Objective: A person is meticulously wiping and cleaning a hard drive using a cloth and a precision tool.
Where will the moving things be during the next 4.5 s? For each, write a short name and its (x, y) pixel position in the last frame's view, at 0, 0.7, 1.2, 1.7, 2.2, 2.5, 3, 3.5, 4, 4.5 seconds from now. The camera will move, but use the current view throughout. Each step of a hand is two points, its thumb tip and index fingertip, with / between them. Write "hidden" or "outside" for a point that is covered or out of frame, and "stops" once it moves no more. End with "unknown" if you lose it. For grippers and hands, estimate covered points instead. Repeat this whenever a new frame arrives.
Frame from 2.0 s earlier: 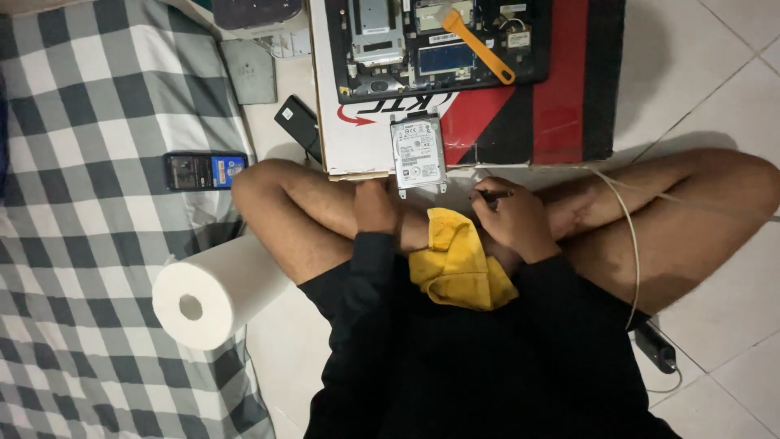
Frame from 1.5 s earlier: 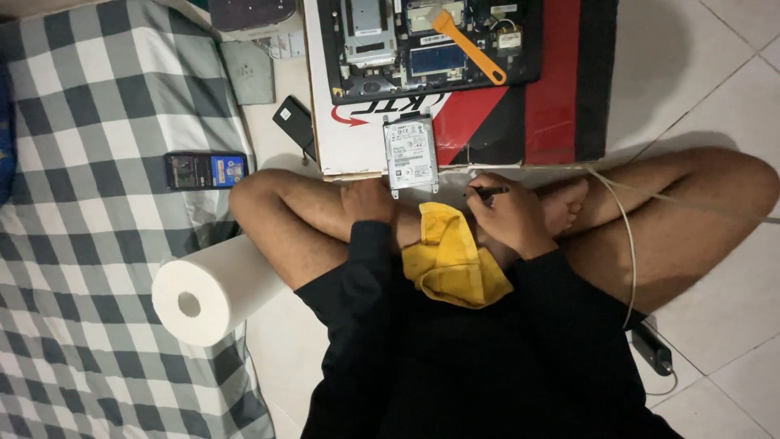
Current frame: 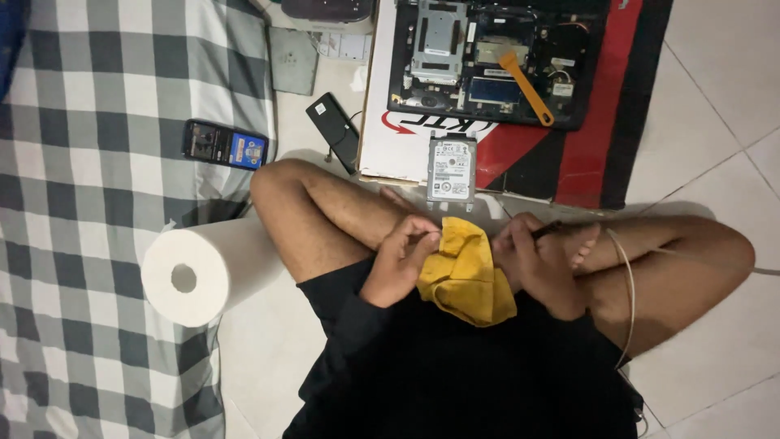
black precision screwdriver: (540, 232) (519, 212) (519, 213) (518, 212) (514, 214) (515, 214) (522, 209) (527, 199) (535, 199) (526, 197)
left hand: (435, 238)/(440, 234) (473, 200)/(471, 200) (476, 201)/(476, 200) (473, 207)/(472, 209) (475, 210)/(476, 205) (470, 213)/(476, 205) (475, 211)/(472, 206) (473, 204)/(482, 197) stops
right hand: (517, 226)/(499, 244) (495, 208)/(483, 210) (489, 211)/(480, 211) (485, 211)/(478, 214) (487, 210)/(476, 213) (486, 211)/(474, 213) (489, 209)/(486, 219) (530, 200)/(504, 205) (520, 196)/(512, 199) (508, 193)/(507, 195)

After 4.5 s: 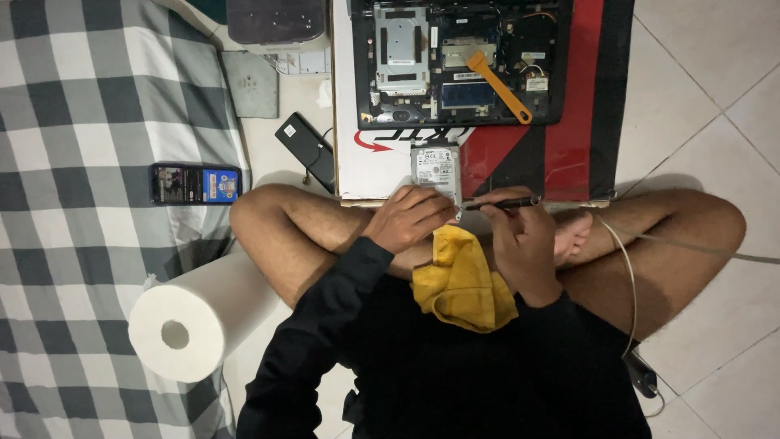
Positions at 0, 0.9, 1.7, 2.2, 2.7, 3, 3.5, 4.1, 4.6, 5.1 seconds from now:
silver laptop hard drive: (436, 178) (435, 175) (436, 179) (431, 178) (434, 181) (436, 181) (436, 182) (435, 173) (441, 189) (450, 221)
black precision screwdriver: (503, 204) (479, 201) (475, 196) (472, 192) (481, 192) (483, 193) (490, 195) (481, 195) (487, 212) (487, 207)
left hand: (450, 217)/(457, 208) (436, 205)/(443, 194) (482, 205)/(485, 191) (479, 198)/(483, 182) (478, 200)/(482, 186) (479, 204)/(483, 190) (483, 206)/(487, 192) (439, 193)/(461, 178) (470, 219)/(483, 209) (458, 198)/(463, 188)
right hand: (484, 203)/(483, 204) (452, 210)/(467, 196) (486, 203)/(473, 199) (476, 191)/(476, 186) (477, 198)/(475, 187) (474, 198)/(477, 189) (476, 197)/(484, 189) (466, 204)/(465, 193) (472, 217)/(466, 197) (464, 214)/(464, 199)

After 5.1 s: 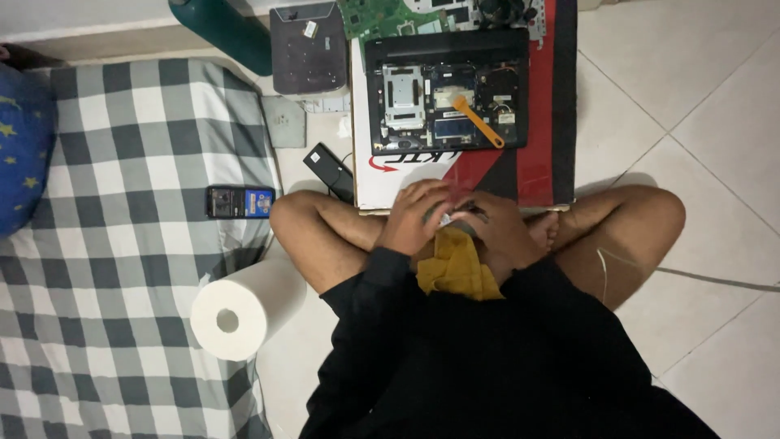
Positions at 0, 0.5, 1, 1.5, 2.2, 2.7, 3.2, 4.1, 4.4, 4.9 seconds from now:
silver laptop hard drive: (444, 219) (438, 222) (437, 207) (432, 195) (433, 193) (432, 194) (434, 191) (431, 183) (434, 190) (432, 190)
black precision screwdriver: (473, 211) (478, 196) (478, 192) (484, 183) (471, 190) (470, 195) (468, 199) (480, 206) (472, 202) (467, 198)
left hand: (449, 202)/(452, 194) (446, 198)/(442, 184) (452, 214)/(439, 192) (445, 220)/(448, 184) (445, 218)/(449, 182) (445, 218)/(448, 183) (447, 205)/(460, 171) (466, 197)/(474, 185) (455, 224)/(450, 184) (444, 214)/(448, 189)
right hand: (455, 216)/(455, 205) (463, 208)/(465, 203) (464, 202)/(465, 197) (465, 193)/(469, 186) (459, 198)/(463, 193) (464, 201)/(459, 198) (452, 208)/(459, 198) (475, 207)/(462, 198) (461, 206)/(453, 201) (456, 207)/(454, 196)

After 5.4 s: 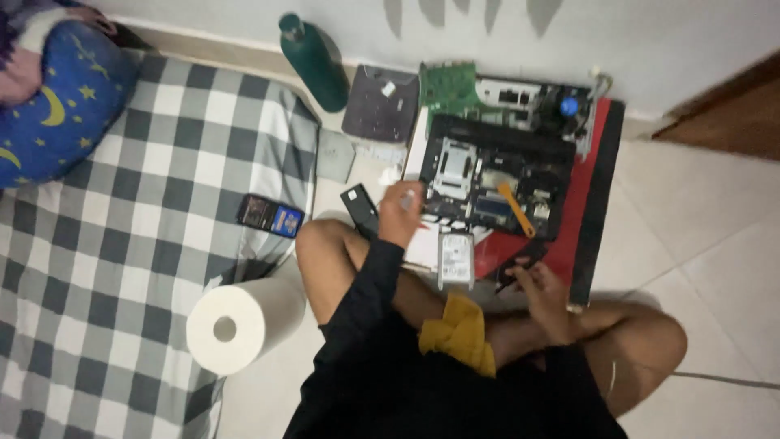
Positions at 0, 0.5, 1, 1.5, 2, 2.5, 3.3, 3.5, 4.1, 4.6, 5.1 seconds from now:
black precision screwdriver: (517, 274) (524, 273) (525, 272) (528, 269) (530, 270) (533, 268) (522, 277) (523, 281) (529, 286) (524, 299) (504, 290)
left hand: (420, 192)/(423, 189) (388, 153)/(386, 144) (381, 150)/(383, 143) (384, 140)/(386, 138) (396, 144)/(388, 141) (383, 138)/(381, 142) (451, 289)/(442, 277) (459, 293)/(450, 283) (463, 297)/(453, 288) (467, 298)/(458, 292) (467, 298)/(470, 293)
right hand: (514, 270)/(515, 266) (522, 277)/(520, 268) (520, 277)/(518, 268) (522, 272)/(521, 263) (524, 270)/(521, 266) (526, 270)/(523, 266) (522, 272)/(518, 272) (519, 275)/(510, 277) (526, 282)/(521, 280) (501, 297)/(507, 294) (490, 299)/(486, 290)

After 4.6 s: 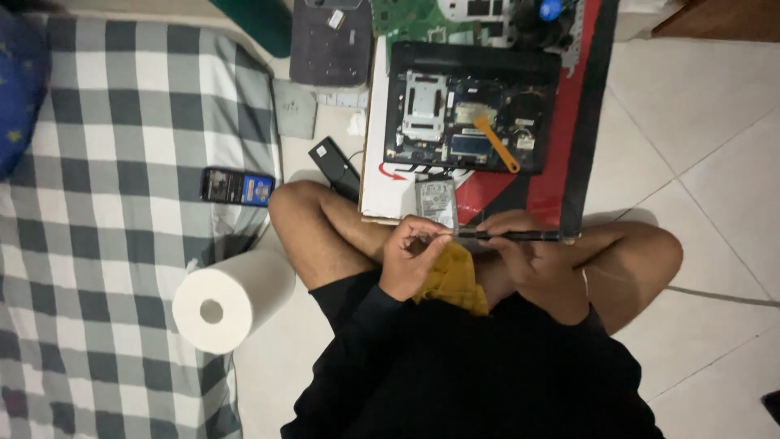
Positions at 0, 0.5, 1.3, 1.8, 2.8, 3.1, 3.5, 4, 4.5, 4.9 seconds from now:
black precision screwdriver: (507, 235) (486, 228) (470, 231) (453, 257) (449, 272) (451, 264) (444, 241) (435, 241) stops
left hand: (449, 239)/(439, 234) (449, 238)/(451, 234) (430, 239)/(427, 233) (417, 258)/(418, 255) (428, 265)/(419, 254) (431, 260)/(419, 249) (431, 244)/(418, 241) (429, 242)/(429, 236) (422, 240)/(429, 234) (422, 240)/(427, 233)
right hand: (483, 236)/(489, 232) (472, 240)/(467, 230) (465, 239)/(453, 231) (470, 263)/(470, 260) (458, 277)/(426, 262) (465, 271)/(436, 256) (455, 250)/(430, 237) (445, 246)/(420, 243) (444, 238)/(426, 239) (443, 236)/(432, 243)

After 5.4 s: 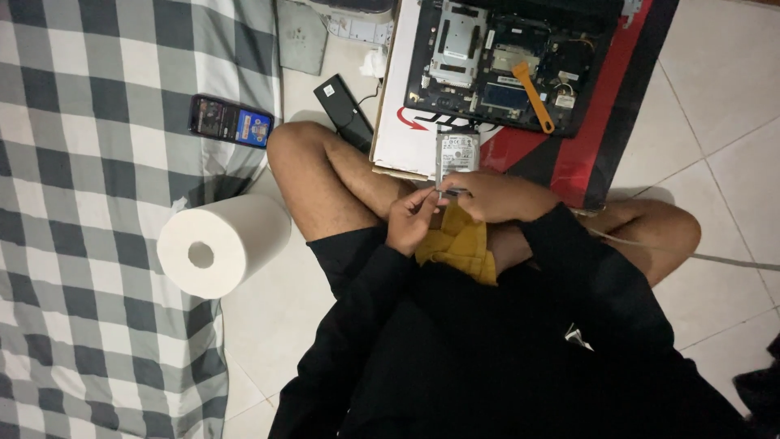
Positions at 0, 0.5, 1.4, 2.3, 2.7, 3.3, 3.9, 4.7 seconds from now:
black precision screwdriver: (453, 193) (462, 185) (442, 196) (439, 199) (441, 192) (446, 185) (432, 189) (447, 174)
left hand: (436, 196)/(441, 188) (435, 197)/(442, 187) (429, 213)/(439, 199) (428, 210)/(442, 195) stops
right hand: (463, 196)/(448, 198) (461, 192)/(448, 183) (443, 199)/(439, 183) (441, 201)/(441, 189) (439, 195)/(440, 190) (441, 186)/(454, 194) (445, 198)/(443, 186) (439, 189)/(445, 189)

